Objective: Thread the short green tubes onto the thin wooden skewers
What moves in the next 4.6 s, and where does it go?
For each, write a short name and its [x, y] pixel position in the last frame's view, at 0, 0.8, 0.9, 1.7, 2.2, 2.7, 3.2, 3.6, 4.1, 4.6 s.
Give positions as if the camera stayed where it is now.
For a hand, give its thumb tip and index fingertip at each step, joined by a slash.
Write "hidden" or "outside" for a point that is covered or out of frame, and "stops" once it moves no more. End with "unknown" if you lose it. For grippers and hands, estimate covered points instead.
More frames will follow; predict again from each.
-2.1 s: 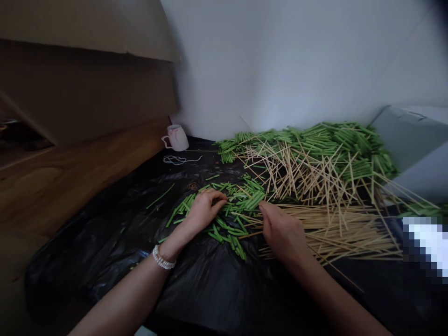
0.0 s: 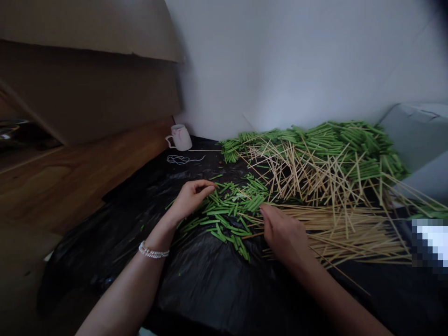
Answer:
wooden skewer with a row of green tubes: [257, 202] [251, 205] [250, 205] [248, 207] [247, 210] [246, 210] [246, 212] [245, 213] [258, 199] [257, 201]
short green tube: [212, 189] [226, 188] [227, 188] [227, 190] [229, 193] [228, 194] [233, 198] [232, 201] hidden hidden
left hand: [217, 188]/[219, 188] [225, 194]/[224, 191] [226, 195]/[226, 192] [226, 197]/[227, 194] [229, 201]/[228, 197] [230, 200]/[229, 198] [233, 204]/[232, 202] [234, 207]/[233, 207] [234, 203]/[230, 205] [242, 210]/[237, 210]
right hand: [267, 215]/[260, 210] [264, 218]/[255, 211] [264, 218]/[254, 211] [261, 219]/[252, 211] [261, 222]/[251, 215] [259, 222]/[249, 216] [258, 224]/[249, 222] [258, 225]/[249, 224] [270, 212]/[261, 206] [268, 213]/[259, 208]

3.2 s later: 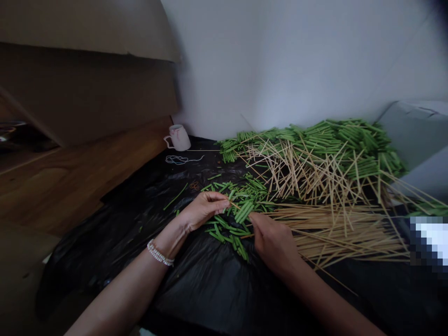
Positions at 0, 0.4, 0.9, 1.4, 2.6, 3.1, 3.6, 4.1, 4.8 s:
wooden skewer with a row of green tubes: [244, 212] [244, 213] [256, 199] [254, 201] [253, 201] [252, 201] [248, 206] [247, 207] [245, 209]
short green tube: hidden hidden hidden hidden hidden [226, 193] [227, 192] [228, 193] [234, 199]
left hand: [231, 204]/[230, 202] [232, 206]/[231, 206] [232, 203]/[228, 205] [240, 210]/[235, 210] [227, 200]/[232, 200] [228, 197]/[229, 196] [227, 195]/[229, 190] [227, 196]/[229, 192] [232, 201]/[232, 202]
right hand: [256, 223]/[247, 221] [256, 225]/[247, 224] [268, 211]/[259, 205] [265, 212]/[257, 207] [265, 214]/[256, 208] [264, 214]/[255, 210] [260, 218]/[252, 213] [261, 219]/[252, 215] [258, 221]/[248, 216]

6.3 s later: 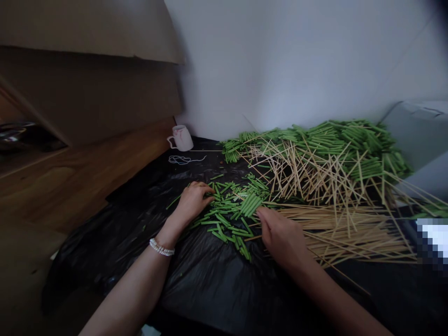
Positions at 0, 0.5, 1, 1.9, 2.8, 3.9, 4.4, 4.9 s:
short green tube: hidden [211, 191] [225, 190] [227, 193] [230, 194] hidden hidden hidden
short green tube: hidden hidden hidden hidden hidden [213, 193] [229, 193] [232, 193]
left hand: [214, 198]/[215, 194] [213, 196]/[214, 194] [227, 191]/[227, 190] [229, 195]/[228, 193] [230, 199]/[229, 197] [213, 195]/[215, 194] [229, 195]/[230, 194] [231, 196]/[231, 194]

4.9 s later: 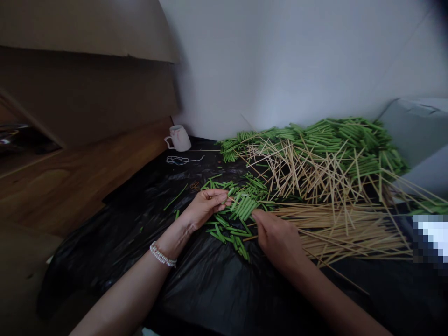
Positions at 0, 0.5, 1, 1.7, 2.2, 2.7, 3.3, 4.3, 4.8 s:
short green tube: [230, 193] [230, 193] [232, 194] [235, 201] hidden hidden hidden hidden hidden
short green tube: hidden hidden hidden hidden hidden hidden [193, 200] [226, 193] [229, 194]
left hand: [228, 196]/[228, 194] [227, 195]/[227, 192] [230, 197]/[230, 196] [237, 204]/[235, 205] [212, 188]/[210, 192] [194, 198]/[191, 199] [188, 204]/[189, 203] [226, 198]/[228, 196] [227, 199]/[229, 195]

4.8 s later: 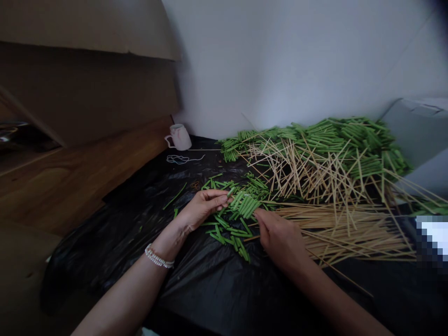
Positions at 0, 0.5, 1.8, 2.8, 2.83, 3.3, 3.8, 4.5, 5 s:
wooden skewer with a row of green tubes: [246, 205] [246, 206] [244, 209] [232, 182] [232, 181] [260, 148] hidden hidden hidden
thin wooden skewer: hidden hidden hidden hidden hidden hidden hidden [272, 202] [245, 203]
left hand: [228, 199]/[230, 195] [228, 196]/[230, 192] [229, 202]/[231, 201] [197, 173]/[196, 172] [196, 172]/[195, 171] [189, 168]/[200, 167] [204, 177]/[212, 177] [215, 183]/[220, 183] [219, 188]/[225, 188]
right hand: [261, 219]/[254, 217] [260, 219]/[252, 217] [258, 222]/[250, 223] [286, 204]/[274, 191] [287, 203]/[274, 191] [293, 191]/[285, 191] [305, 178]/[297, 181] [293, 215]/[287, 219] [272, 212]/[261, 207]

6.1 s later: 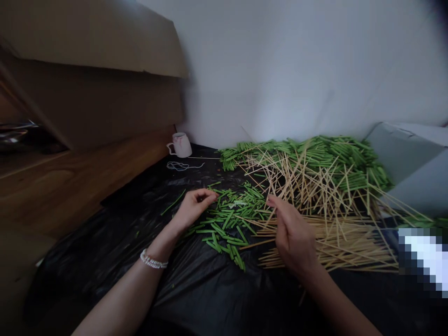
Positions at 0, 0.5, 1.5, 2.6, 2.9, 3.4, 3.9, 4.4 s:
thin wooden skewer: [260, 194] [260, 195] [239, 215] stops
short green tube: hidden hidden [228, 210] [224, 204] [235, 213] [242, 218] stops
short green tube: hidden hidden hidden hidden hidden [210, 230] [220, 210] [224, 202]
left hand: [218, 197]/[218, 198] [233, 222]/[227, 219] [229, 210]/[231, 208] [226, 205]/[225, 206] [237, 216]/[235, 218] [209, 232]/[205, 229] [218, 215]/[219, 214] [223, 204]/[227, 202]
right hand: [282, 216]/[270, 195] [264, 222]/[257, 212] [263, 234]/[245, 215] [260, 232]/[249, 220] [256, 233]/[246, 222] [260, 229]/[250, 218] stops

